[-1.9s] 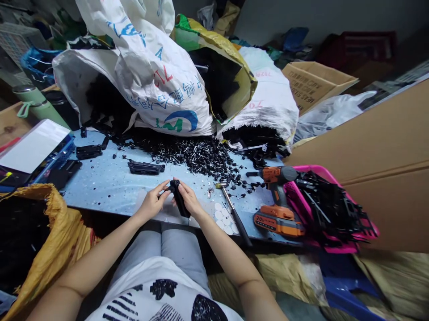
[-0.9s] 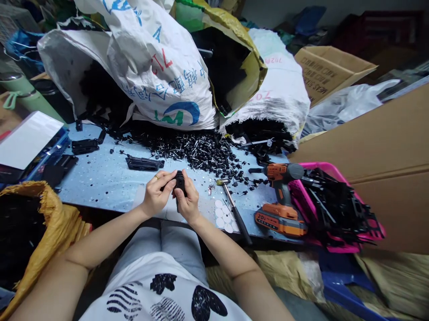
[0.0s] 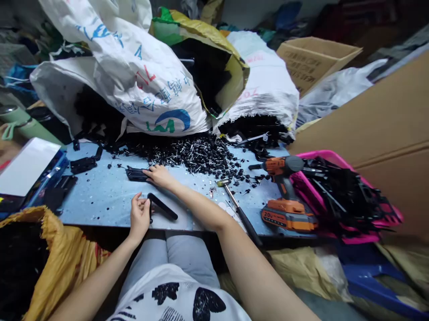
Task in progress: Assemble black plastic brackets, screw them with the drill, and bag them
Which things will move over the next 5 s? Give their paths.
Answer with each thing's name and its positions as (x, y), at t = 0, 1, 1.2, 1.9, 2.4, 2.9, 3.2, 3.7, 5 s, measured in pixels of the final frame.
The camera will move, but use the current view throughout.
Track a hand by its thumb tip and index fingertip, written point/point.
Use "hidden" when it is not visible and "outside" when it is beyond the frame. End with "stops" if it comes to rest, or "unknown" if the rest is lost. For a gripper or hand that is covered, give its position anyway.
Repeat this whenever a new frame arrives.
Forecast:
black hinged plastic bracket: (161, 206) (169, 207) (169, 206) (165, 207) (164, 209) (172, 206) stops
black plastic link arm: hidden hidden (239, 154) (196, 219) (195, 215) (197, 212) (202, 212) stops
folded black plastic bracket: (139, 174) (166, 171) stops
left hand: (148, 200)/(142, 193) (162, 204)/(171, 198) (167, 207)/(172, 199) (185, 221)/(181, 203) (183, 219)/(179, 207) (170, 174)/(171, 167) (163, 157)/(164, 156) (153, 202)/(157, 200) (168, 217)/(164, 218)

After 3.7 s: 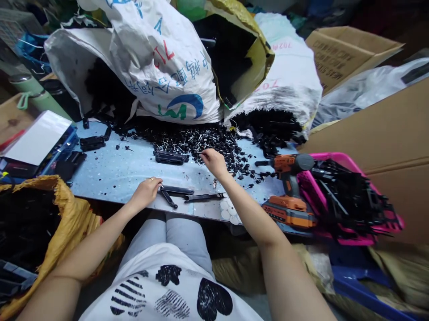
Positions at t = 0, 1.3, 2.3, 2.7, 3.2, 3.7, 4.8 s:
black hinged plastic bracket: (176, 191) (176, 191) (176, 193) (176, 188) (178, 203) (182, 196) (180, 191)
black plastic link arm: (204, 197) (204, 197) (205, 192) (205, 192) (203, 202) (216, 198) (207, 191)
left hand: (159, 184)/(163, 183) (171, 200)/(167, 201) (172, 169)/(175, 180) (164, 167)/(174, 169) (182, 213)/(185, 203) (163, 181)/(159, 186) (134, 168)/(151, 168)
right hand: (202, 156)/(201, 156) (164, 196)/(159, 187) (205, 183)/(215, 192) (204, 182)/(209, 198) (200, 191)/(207, 206) (212, 184)/(214, 204) (157, 202)/(159, 206)

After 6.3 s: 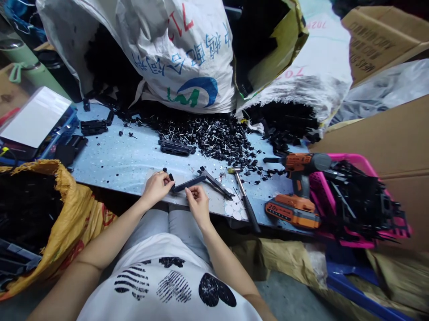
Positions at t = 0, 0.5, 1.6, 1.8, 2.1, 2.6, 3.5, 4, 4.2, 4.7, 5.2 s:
left hand: (173, 182)/(169, 185) (173, 185)/(172, 189) (171, 184)/(170, 186) (171, 184)/(170, 187) (171, 185)/(171, 186) (172, 186)/(165, 177) (174, 178)/(171, 177) (174, 180)/(172, 175) (176, 187)/(172, 174) (175, 193)/(171, 179) (160, 175)/(171, 182)
right hand: (187, 188)/(189, 191) (185, 191)/(187, 193) (179, 179)/(181, 183) (179, 180)/(181, 183) (177, 185)/(179, 185) (178, 186)/(180, 186) (179, 187)/(181, 187) (178, 187)/(181, 187) (179, 186)/(181, 187) (211, 175)/(219, 168) (220, 188)/(221, 194)

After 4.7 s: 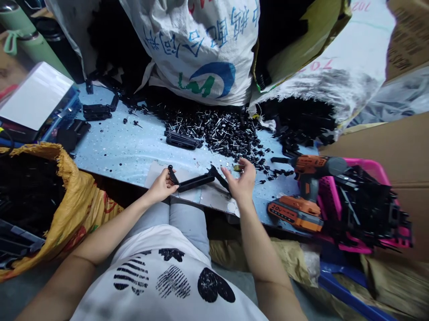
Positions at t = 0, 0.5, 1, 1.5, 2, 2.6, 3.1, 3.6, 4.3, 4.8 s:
black hinged plastic bracket: (195, 182) (198, 184) (195, 185) (182, 194) (184, 214) (181, 169) (184, 176) (190, 221) (186, 188) (192, 172)
black plastic link arm: (221, 179) (228, 185) (229, 186) (214, 192) (205, 231) (203, 176) (205, 182) (218, 231) (219, 190) hidden
left hand: (179, 187)/(176, 172) (166, 168)/(176, 176) (175, 150)/(191, 168) (197, 177)/(188, 196) (191, 215)/(178, 211) (160, 153)/(161, 147) (192, 175)/(183, 172) (191, 213)/(189, 210) (188, 179)/(176, 182) (190, 168)/(179, 168)
right hand: (218, 171)/(227, 165) (228, 186)/(227, 192) (227, 178)/(227, 193) (213, 187)/(214, 203) (216, 232)/(217, 222) (204, 181)/(210, 173) (205, 185)/(215, 183) (231, 219)/(217, 219) (193, 194)/(195, 180) (208, 181)/(211, 167)

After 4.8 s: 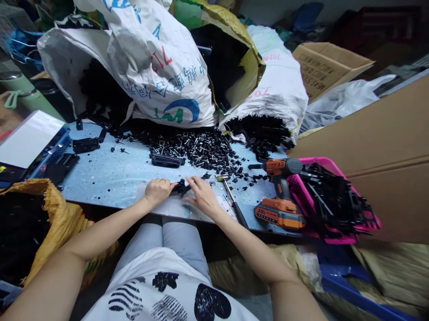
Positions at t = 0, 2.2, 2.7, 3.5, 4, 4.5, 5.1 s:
black hinged plastic bracket: (177, 188) (167, 167) (166, 170) stops
black hinged plastic bracket: hidden hidden hidden (234, 151) (178, 187) (172, 188) (174, 188)
short black plastic lever: hidden hidden hidden (127, 151) (164, 196) (162, 192) (167, 197)
left hand: (174, 184)/(165, 186) (177, 173)/(178, 160) (149, 154)/(146, 147) (127, 153)/(127, 149) (161, 198)/(166, 193) (164, 193)/(167, 186) (167, 191)/(170, 178)
right hand: (192, 195)/(192, 181) (224, 103)/(229, 106) (221, 104)/(228, 105) (234, 165)/(233, 164) (180, 194)/(179, 179) (175, 194)/(173, 182) (174, 195)/(174, 177)

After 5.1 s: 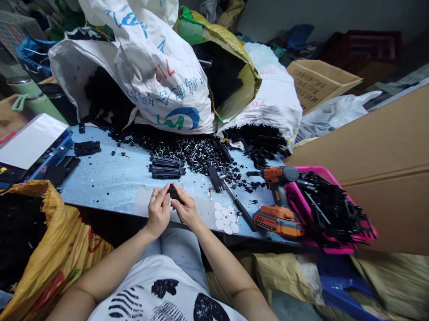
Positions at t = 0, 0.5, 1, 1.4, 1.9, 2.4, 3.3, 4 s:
black hinged plastic bracket: (174, 193) (178, 198) (180, 200) (169, 202) (167, 203) (164, 202) (166, 198) (165, 193)
black plastic link arm: hidden hidden (226, 134) (199, 177) (192, 215) (189, 211) (190, 207) (195, 199)
short black plastic lever: (167, 201) (171, 206) (172, 211) (164, 216) hidden hidden hidden hidden
left hand: (167, 195)/(171, 183) (167, 196)/(165, 182) (172, 198)/(179, 194) (179, 194)/(177, 178) (184, 213)/(182, 199) (180, 215)/(179, 197) (181, 212)/(181, 197) (201, 217)/(204, 199)
right hand: (174, 199)/(174, 181) (194, 168)/(194, 159) (217, 142)/(220, 142) (209, 185)/(208, 188) (194, 220)/(198, 214) (193, 216)/(197, 211) (193, 210)/(198, 207) (205, 197)/(205, 189)

